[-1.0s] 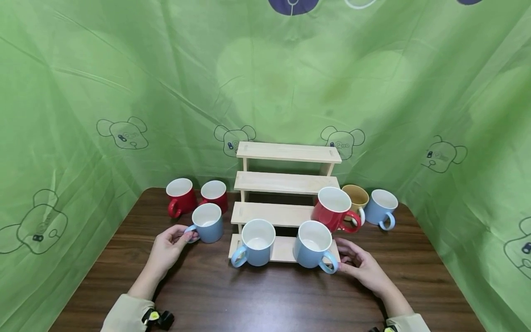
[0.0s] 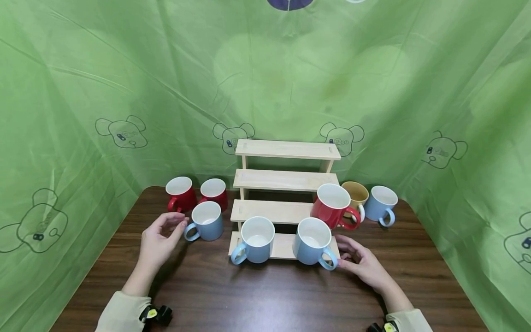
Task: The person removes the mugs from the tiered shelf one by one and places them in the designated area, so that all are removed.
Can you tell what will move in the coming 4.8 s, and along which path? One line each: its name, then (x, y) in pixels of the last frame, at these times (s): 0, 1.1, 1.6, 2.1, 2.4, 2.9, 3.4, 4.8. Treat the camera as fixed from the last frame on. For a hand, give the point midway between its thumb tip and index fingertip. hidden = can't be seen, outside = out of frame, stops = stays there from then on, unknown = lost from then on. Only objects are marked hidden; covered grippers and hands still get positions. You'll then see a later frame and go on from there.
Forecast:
left hand: (182, 222) (224, 239) (229, 242) stops
right hand: (337, 250) (336, 250) (336, 249) (336, 250) (337, 250) (336, 250) (337, 249) (355, 218)

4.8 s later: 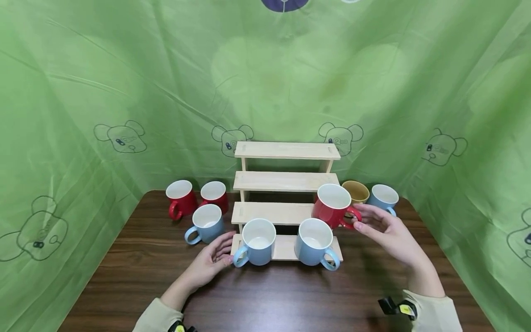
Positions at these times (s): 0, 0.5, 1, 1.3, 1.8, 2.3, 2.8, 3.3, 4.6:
red mug with white interior: (333, 205) (333, 205) (332, 205) (332, 205) (332, 205) (331, 205) (335, 204) (347, 197) (378, 207)
right hand: (356, 217) (351, 218) (352, 218) (351, 218) (351, 217) (351, 215) (357, 212) (370, 208) (400, 221)

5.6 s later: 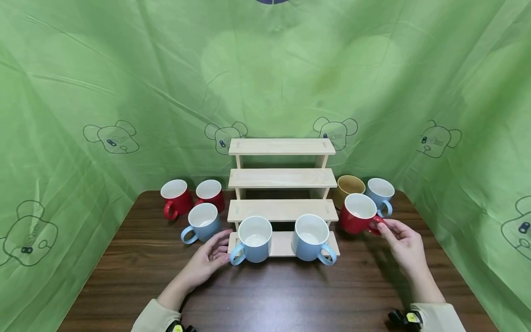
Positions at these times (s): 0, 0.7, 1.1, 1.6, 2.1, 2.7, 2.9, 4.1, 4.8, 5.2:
right hand: (379, 226) (376, 231) (376, 232) (375, 234) (376, 234) (376, 234) (376, 233) (361, 227) (334, 243) (332, 249)

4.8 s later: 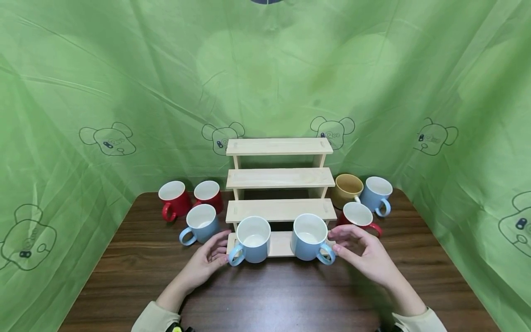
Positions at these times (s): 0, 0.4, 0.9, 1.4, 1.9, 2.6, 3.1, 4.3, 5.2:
light blue mug with white interior: (309, 237) (309, 237) (309, 237) (310, 235) (310, 236) (310, 235) (311, 236) (311, 237) (334, 220)
right hand: (333, 243) (331, 248) (325, 255) (327, 253) (330, 249) (329, 249) (329, 249) (331, 248) (358, 235)

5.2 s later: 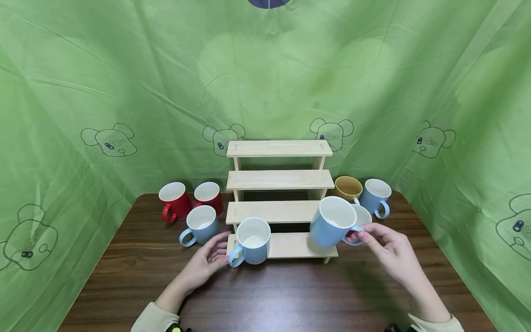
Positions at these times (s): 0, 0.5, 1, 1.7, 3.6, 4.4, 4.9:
light blue mug with white interior: (334, 221) (363, 210) (388, 202) (406, 203) (395, 223) (391, 226) (391, 226)
right hand: (358, 236) (388, 227) (414, 220) (429, 222) (415, 239) (411, 240) (410, 242)

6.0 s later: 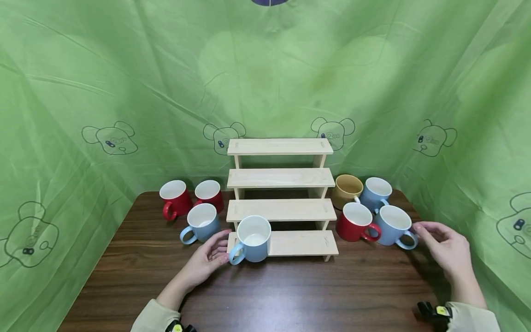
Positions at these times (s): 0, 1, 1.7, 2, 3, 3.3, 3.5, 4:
right hand: (417, 228) (357, 227) (332, 241) stops

